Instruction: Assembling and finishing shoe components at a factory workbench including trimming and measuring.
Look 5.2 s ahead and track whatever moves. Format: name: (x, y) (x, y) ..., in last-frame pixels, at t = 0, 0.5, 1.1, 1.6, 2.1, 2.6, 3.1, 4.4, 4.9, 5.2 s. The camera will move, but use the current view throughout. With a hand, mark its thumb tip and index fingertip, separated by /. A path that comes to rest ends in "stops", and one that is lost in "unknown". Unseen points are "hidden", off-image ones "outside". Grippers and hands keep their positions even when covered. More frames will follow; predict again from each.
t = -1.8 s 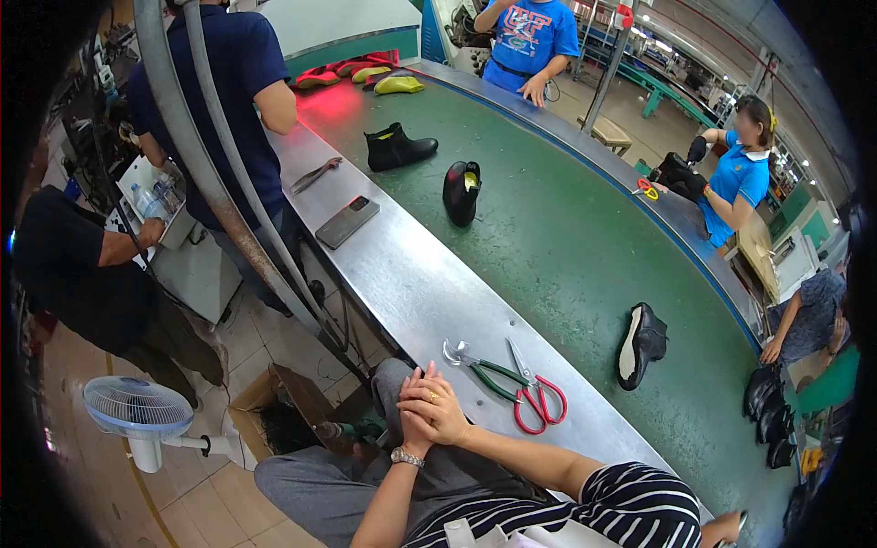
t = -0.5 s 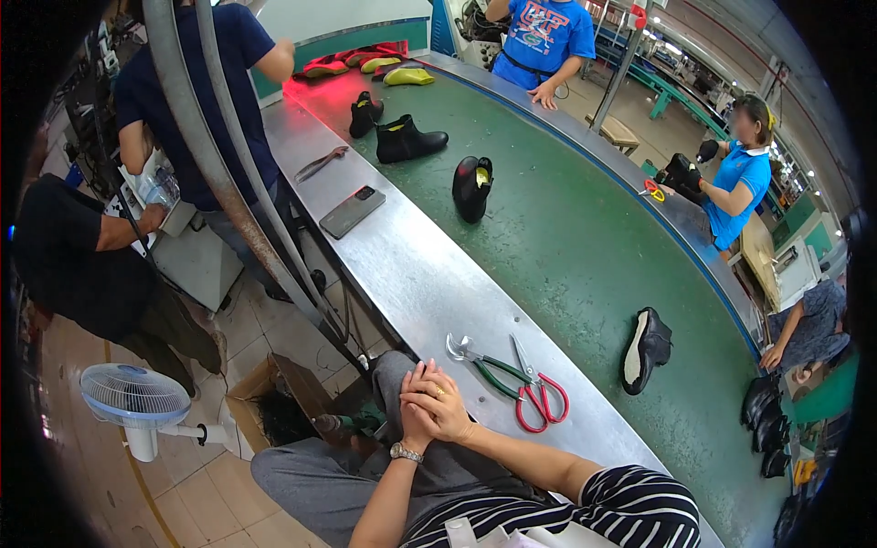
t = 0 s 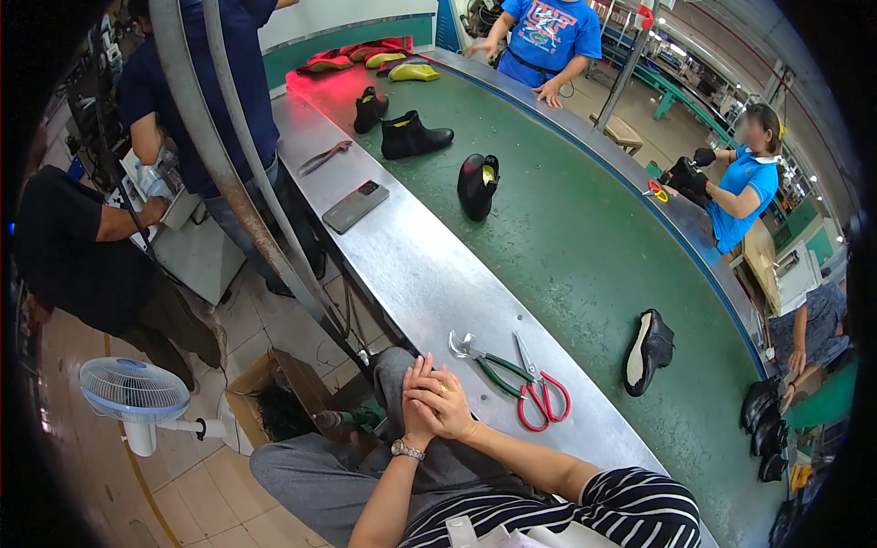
black ankle boot with white insole: (477, 186) (477, 186) (477, 186) (487, 216) (430, 395) (381, 422) (342, 473) (347, 458) stops
green-handled lasting pliers: (489, 360) (489, 360) (489, 360) (489, 360) (489, 360) (489, 360) (484, 359) (334, 423) (337, 411) (290, 392)
right hand: (415, 405)/(408, 393) (412, 411)/(409, 398) (488, 211)/(505, 185) (497, 172)/(508, 184) (413, 324)/(454, 337) (436, 382)/(424, 365) (494, 377)/(497, 342) (361, 441)/(337, 402) (379, 420)/(341, 392) (340, 414)/(285, 382)

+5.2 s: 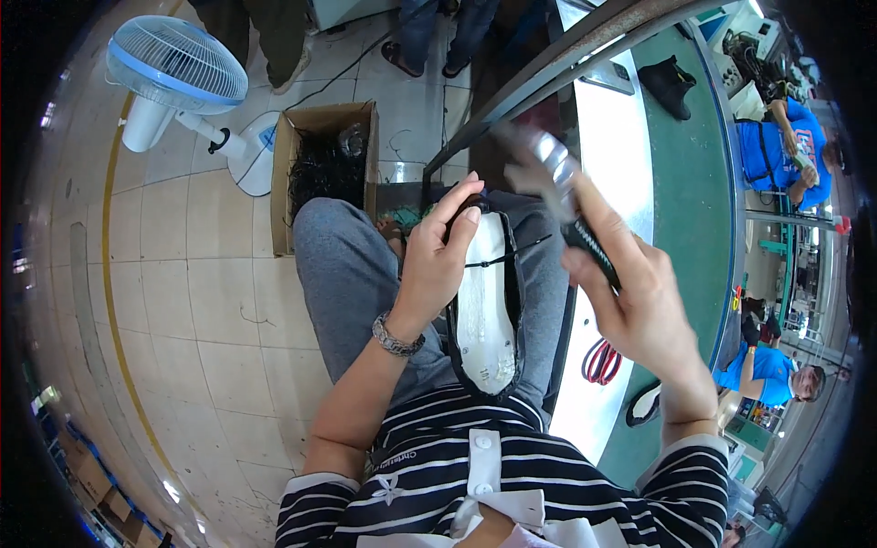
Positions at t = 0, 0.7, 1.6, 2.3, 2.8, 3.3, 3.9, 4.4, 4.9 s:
black ankle boot with white insole: (484, 301) (482, 299) (465, 302) (478, 313) (479, 310) (483, 310) (483, 310) (543, 246) (532, 226)
green-handled lasting pliers: (571, 212) (551, 193) (613, 250) (607, 277) (607, 277) (607, 277) (607, 277) (613, 289) (607, 272)
red-handled scissors: (602, 358) (602, 358) (602, 358) (617, 351) (541, 377) (603, 365) (640, 382) stops
left hand: (472, 216)/(478, 191) (488, 244)/(480, 191) (465, 203)/(477, 181) (479, 254)/(468, 247) (460, 256)/(456, 255) (429, 293)/(416, 282) (383, 226)/(360, 178) (568, 236)/(566, 206) (573, 179)/(552, 169)
right hand: (560, 268)/(545, 185) (530, 239)/(512, 156) (597, 267)/(623, 240) (596, 376)/(593, 356) (542, 365)/(501, 395) (587, 355)/(591, 352) (604, 302)/(622, 291) (614, 285)/(605, 274) (602, 281)/(600, 234)

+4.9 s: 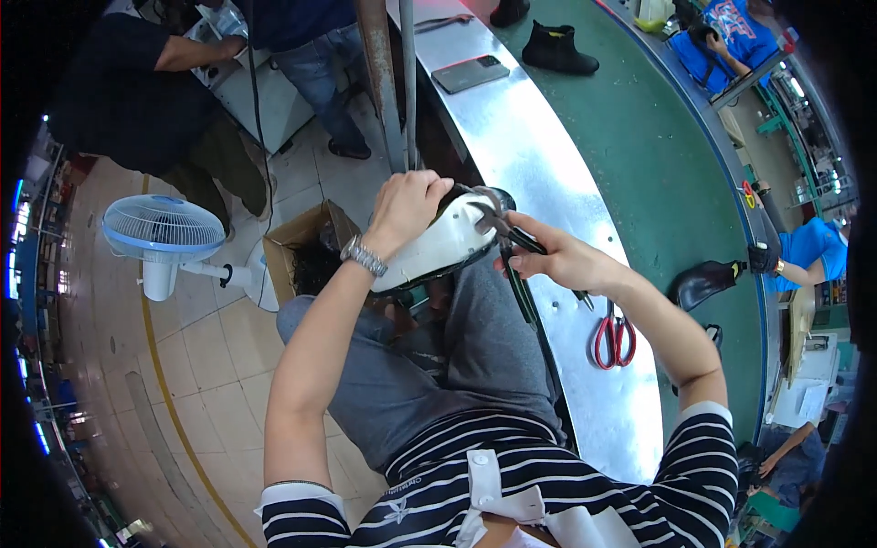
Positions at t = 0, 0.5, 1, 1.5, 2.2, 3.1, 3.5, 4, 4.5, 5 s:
green-handled lasting pliers: (518, 247) (511, 257) (530, 175) (513, 218) (522, 170) (498, 180) (480, 220) (501, 251) (490, 263) (478, 202)
left hand: (448, 185)/(435, 187) (470, 280)/(453, 207) (468, 274)/(459, 222) (465, 269)/(449, 218) (468, 262)/(451, 217) (473, 259)/(452, 221) (476, 258)/(452, 220) (431, 240)/(423, 216) (433, 276)/(421, 226) (431, 266)/(422, 227)
right hand: (516, 258)/(505, 216) (506, 277)/(500, 233) (518, 225)/(509, 172) (514, 231)/(504, 183) (505, 210)/(511, 158) (487, 227)/(481, 170) (491, 228)/(489, 170) (494, 268)/(476, 222) (490, 278)/(468, 236) (481, 235)/(470, 177)

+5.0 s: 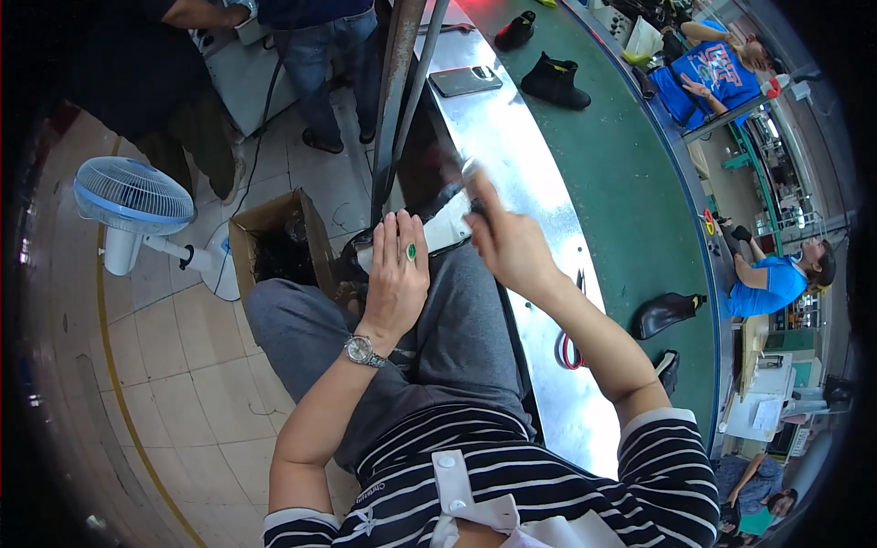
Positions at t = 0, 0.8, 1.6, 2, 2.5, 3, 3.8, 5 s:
black ankle boot with white insole: (428, 230) (411, 235) (414, 233) (414, 245) (344, 316) (377, 314) (378, 325) (376, 324)
green-handled lasting pliers: (473, 199) (446, 209) (408, 234) (430, 200) (433, 309) (370, 348) (308, 298) (339, 319)
left hand: (414, 259)/(411, 219) (415, 254)/(417, 231) (387, 274)/(372, 226) (375, 281)/(380, 228) (315, 327)/(308, 323) (354, 357)/(351, 351) (358, 314)/(365, 291) (373, 338)/(364, 292)
right hand: (469, 231)/(467, 175) (454, 243)/(445, 178) (425, 259)/(414, 195) (447, 230)/(436, 178) (442, 334)/(421, 285) (423, 350)/(358, 329) (367, 314)/(295, 280) (371, 330)/(316, 289)

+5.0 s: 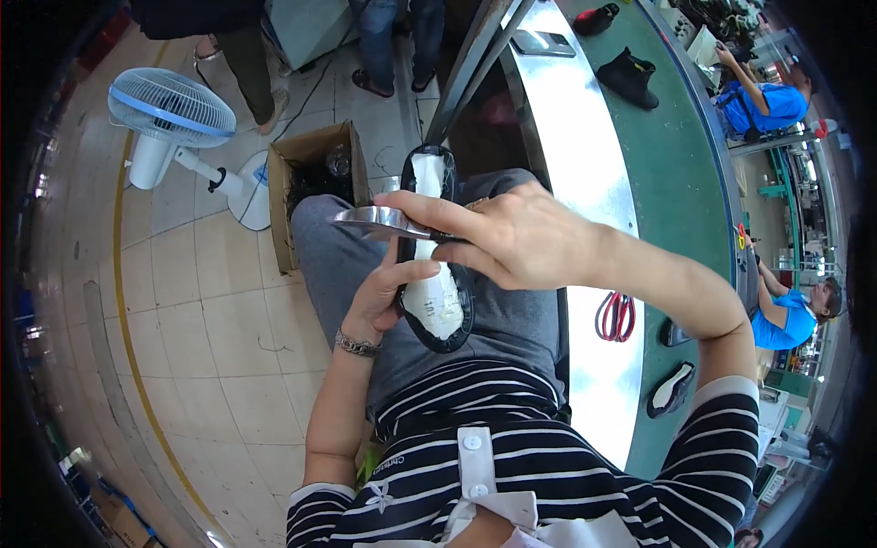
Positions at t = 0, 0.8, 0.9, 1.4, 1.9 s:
green-handled lasting pliers: (418, 230) (463, 304) (472, 296) (408, 289) (478, 301)
left hand: (434, 266)/(423, 221) (404, 268)/(440, 258) (417, 272)/(441, 260) (427, 290)/(439, 271) (382, 286)/(438, 272)
right hand: (449, 249)/(400, 192) (499, 298)/(442, 281) (501, 302)/(441, 277) (448, 293)/(396, 244) (494, 300)/(427, 312)

